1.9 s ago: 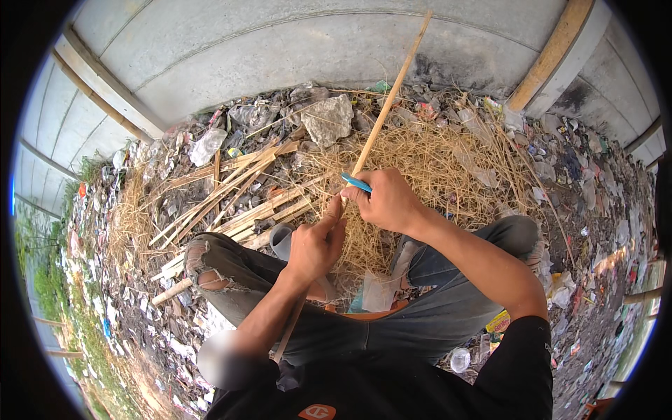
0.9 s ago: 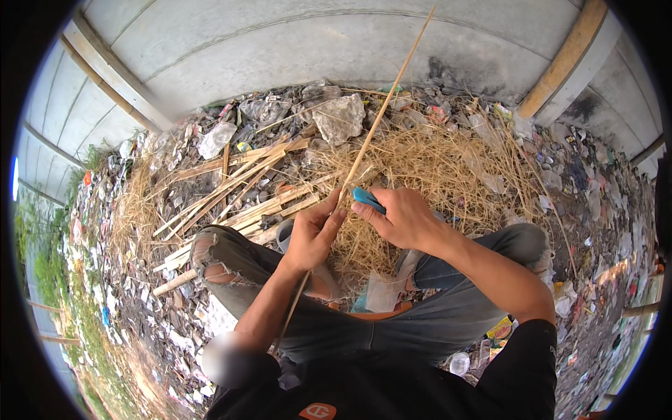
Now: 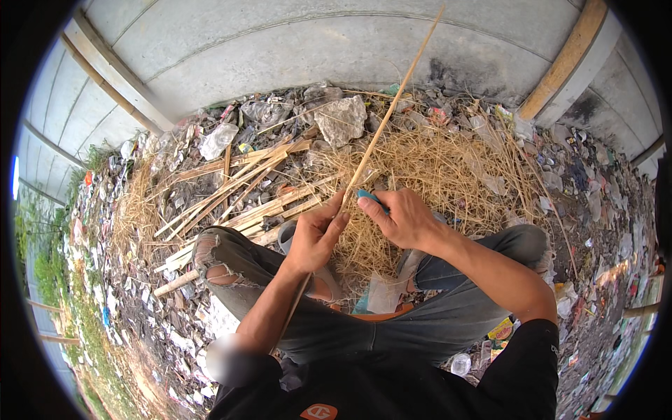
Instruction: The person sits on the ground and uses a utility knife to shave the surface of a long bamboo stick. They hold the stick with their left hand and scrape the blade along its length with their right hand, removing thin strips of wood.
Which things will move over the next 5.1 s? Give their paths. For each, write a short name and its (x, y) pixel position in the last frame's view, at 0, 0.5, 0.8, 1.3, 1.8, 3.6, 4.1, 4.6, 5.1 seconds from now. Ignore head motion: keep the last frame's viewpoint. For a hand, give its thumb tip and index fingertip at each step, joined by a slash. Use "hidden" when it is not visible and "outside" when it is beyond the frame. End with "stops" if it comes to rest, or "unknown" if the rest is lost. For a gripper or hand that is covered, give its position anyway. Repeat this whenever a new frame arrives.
long bamboo stick: (353, 181) (362, 186) (363, 181) (345, 187) (353, 177) (349, 183) (344, 221) (354, 205) (332, 212)
blue utility knife: (373, 201) (409, 144) (374, 201) (371, 174) (396, 174) (414, 115) (474, 109) (380, 175) (361, 202)
left hand: (346, 217)/(342, 195) (349, 227)/(345, 206) (352, 223)/(350, 201) (345, 215)/(345, 194) (341, 220)/(343, 196) (325, 241)/(331, 215) (297, 322)/(308, 298) (325, 294)/(330, 261) (318, 267)/(316, 235)
right hand: (360, 203)/(381, 219) (394, 150)/(411, 166) (364, 205)/(391, 214) (372, 165)/(397, 176) (387, 177)/(407, 188) (404, 120)/(421, 140) (466, 80)/(450, 103) (354, 189)/(362, 199) (350, 219)/(374, 210)

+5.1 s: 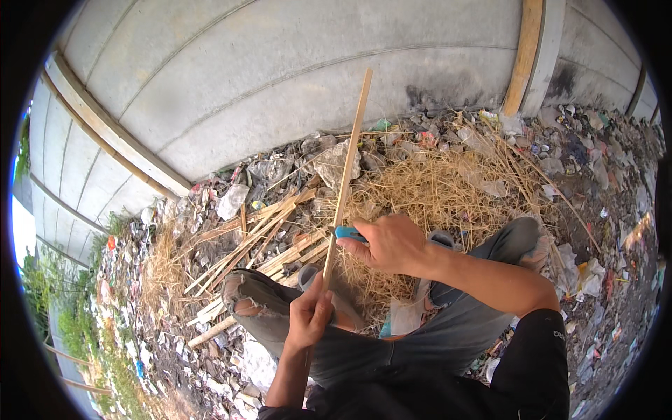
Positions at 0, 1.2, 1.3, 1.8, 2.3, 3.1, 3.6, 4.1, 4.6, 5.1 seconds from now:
long bamboo stick: (332, 247) (330, 259) (329, 262) (328, 265) (323, 268) (325, 285) (338, 276) (325, 281) (321, 296) (318, 292)
blue utility knife: (351, 233) (349, 247) (362, 208) (356, 226) (359, 205) (379, 174) (405, 145) (347, 263) (450, 114) (384, 166)
left hand: (327, 294)/(323, 269) (322, 304)/(319, 283) (321, 304)/(318, 284) (321, 307)/(317, 288) (317, 311)/(312, 291) (309, 331)/(308, 314) (318, 329)/(316, 306) (329, 292)/(330, 279) (318, 314)/(321, 301) (315, 309)/(317, 294)
right hand: (341, 248)/(365, 238) (343, 244)/(372, 237) (349, 224)/(378, 222) (349, 233)/(375, 228) (351, 215)/(377, 218) (369, 175)/(390, 196) (383, 148)/(388, 170) (340, 271)/(364, 256) (431, 111)/(445, 143) (367, 182)/(394, 194)

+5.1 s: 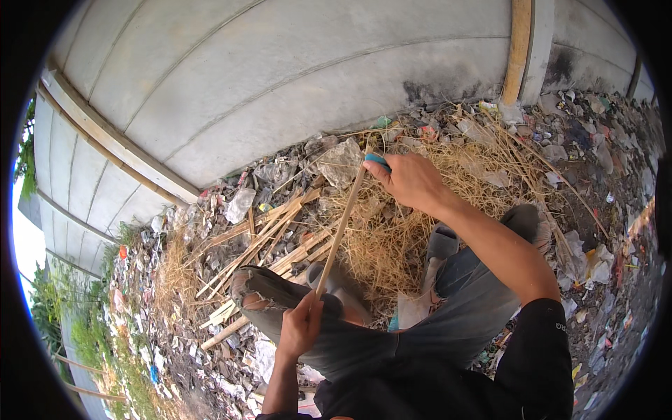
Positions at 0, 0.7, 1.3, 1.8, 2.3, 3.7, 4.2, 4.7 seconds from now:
long bamboo stick: (321, 286) (311, 287) (322, 282) (296, 263) (313, 265) (329, 272) (331, 277) (330, 285)
blue utility knife: (378, 161) (424, 111) (400, 134) (377, 176) (354, 217) (357, 220) (353, 240) (396, 150)
left hand: (319, 303)/(320, 288) (309, 307)/(310, 291) (316, 301)/(314, 284) (298, 287)/(288, 270) (315, 284)/(305, 266) (330, 294)/(327, 273) (332, 302)/(334, 282) (328, 312)/(333, 293)
right hand: (362, 176)/(390, 187) (405, 109)/(425, 142) (374, 142)/(385, 163) (421, 214)/(430, 204) (349, 226)/(366, 216) (352, 229)/(371, 217) (352, 230)/(370, 217) (380, 152)/(390, 171)

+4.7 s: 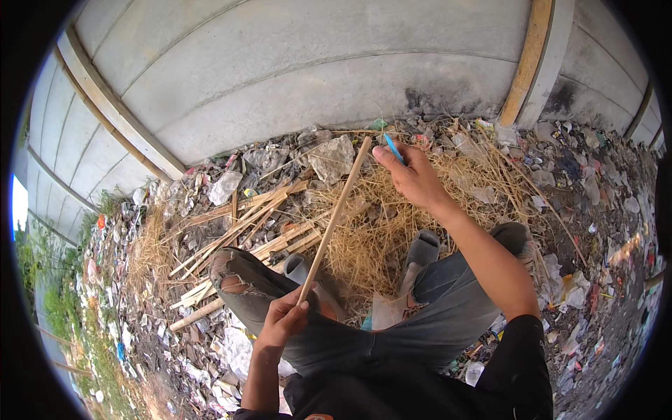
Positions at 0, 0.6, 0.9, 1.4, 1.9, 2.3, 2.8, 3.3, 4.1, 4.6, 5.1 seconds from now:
long bamboo stick: (311, 277) (309, 261) (307, 269) (305, 262) (300, 279) (308, 267) (305, 280) (311, 277) (307, 263) (304, 267) (313, 267)
blue utility knife: (395, 150) (336, 238) (363, 167) (329, 253) (403, 140) (330, 255) (421, 119) (367, 180) (325, 262) (370, 179) (346, 213)
left hand: (307, 304)/(313, 285) (309, 275)/(318, 285) (309, 283)/(314, 296) (306, 275)/(312, 289) (301, 295)/(305, 308) (310, 276)/(313, 289) (300, 303)/(302, 315) (309, 295)/(312, 305) (309, 274)/(307, 260) (308, 282)/(306, 267) (315, 281)/(308, 268)
right hand: (380, 150)/(385, 170) (329, 246)/(352, 242) (363, 169)/(383, 183) (323, 256)/(351, 249) (388, 145)/(405, 172) (321, 266)/(347, 256) (409, 121)/(412, 148) (345, 190)/(353, 203) (318, 271)/(345, 262) (358, 188)/(378, 198) (335, 229)/(361, 228)

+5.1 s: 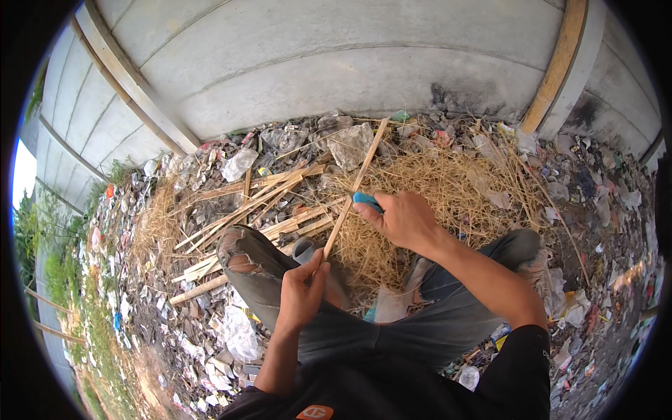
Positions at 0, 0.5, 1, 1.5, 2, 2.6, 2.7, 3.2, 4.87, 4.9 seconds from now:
long bamboo stick: (327, 252) (325, 246) (326, 257) (334, 255) (325, 248) (322, 257) (323, 253) (321, 262) (317, 258) (314, 258)
blue utility knife: (368, 201) (347, 239) (430, 139) (400, 165) (353, 231) (371, 192) (355, 222) (420, 145) (363, 211) (376, 187)
left hand: (328, 266)/(322, 252) (324, 264)/(320, 250) (316, 279)/(324, 263) (325, 273)/(334, 260) (328, 256)/(323, 244) (326, 265)/(319, 255) (324, 264)/(319, 253) (320, 272)/(327, 265) (318, 267)/(320, 256) (314, 270)/(317, 258)
right hand: (356, 215)/(380, 217) (346, 232)/(370, 227) (416, 126)/(407, 154) (373, 175)/(378, 188) (345, 233)/(369, 233) (358, 205)/(382, 209) (357, 205)/(382, 211) (403, 142)/(409, 168) (361, 209)/(386, 211) (371, 187)/(395, 199)

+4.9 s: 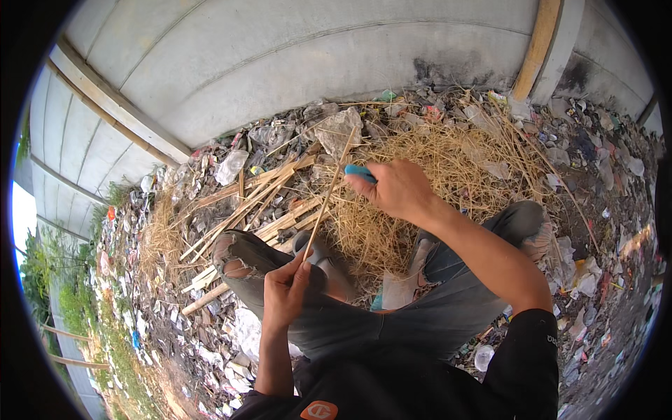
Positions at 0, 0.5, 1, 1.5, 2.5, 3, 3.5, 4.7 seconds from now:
long bamboo stick: (307, 254) (307, 253) (298, 262) (325, 244) (318, 201) (327, 201) (324, 209) (331, 207)
blue utility knife: (360, 173) (341, 221) (392, 145) (444, 109) (412, 118) (405, 121) (396, 135) (374, 140)
left hand: (307, 266)/(309, 254) (307, 265)/(309, 252) (298, 274)/(302, 263) (298, 289)/(302, 275) (269, 280)/(264, 263) (281, 277)/(275, 262) (287, 279)/(281, 265) (313, 269)/(313, 260)
right hand: (354, 174)/(383, 183) (335, 224)/(361, 209) (376, 152)/(396, 169) (422, 94)/(410, 111) (404, 117)/(414, 133) (401, 115)/(414, 140) (389, 124)/(406, 151) (364, 142)/(385, 169)

